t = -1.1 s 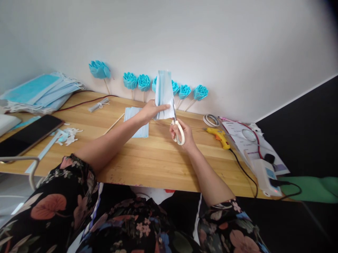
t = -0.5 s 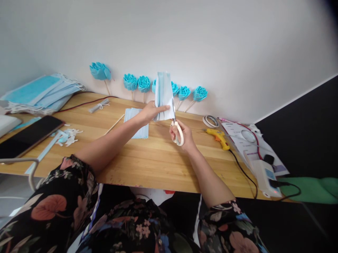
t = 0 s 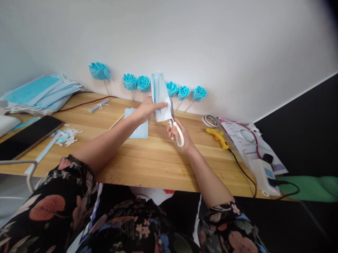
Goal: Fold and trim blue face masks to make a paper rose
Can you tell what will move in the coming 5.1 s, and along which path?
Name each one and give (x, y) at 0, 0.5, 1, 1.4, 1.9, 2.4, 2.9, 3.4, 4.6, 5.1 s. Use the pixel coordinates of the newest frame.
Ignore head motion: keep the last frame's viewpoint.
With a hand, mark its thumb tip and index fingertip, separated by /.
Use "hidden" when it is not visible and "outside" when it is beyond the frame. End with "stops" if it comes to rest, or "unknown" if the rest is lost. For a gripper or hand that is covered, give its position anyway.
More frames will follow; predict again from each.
folded blue and white face mask: (161, 97) (163, 100) (163, 100) (165, 104) (167, 104) (166, 104) (166, 103) (165, 104) (166, 109) (166, 110)
left hand: (169, 104)/(166, 102) (170, 107)/(166, 106) (170, 106)/(167, 106) (173, 109)/(169, 110) (172, 107)/(168, 107) (172, 107)/(168, 107) (171, 106)/(168, 106) (171, 107)/(168, 106) (173, 110)/(169, 110) (174, 111)/(170, 111)

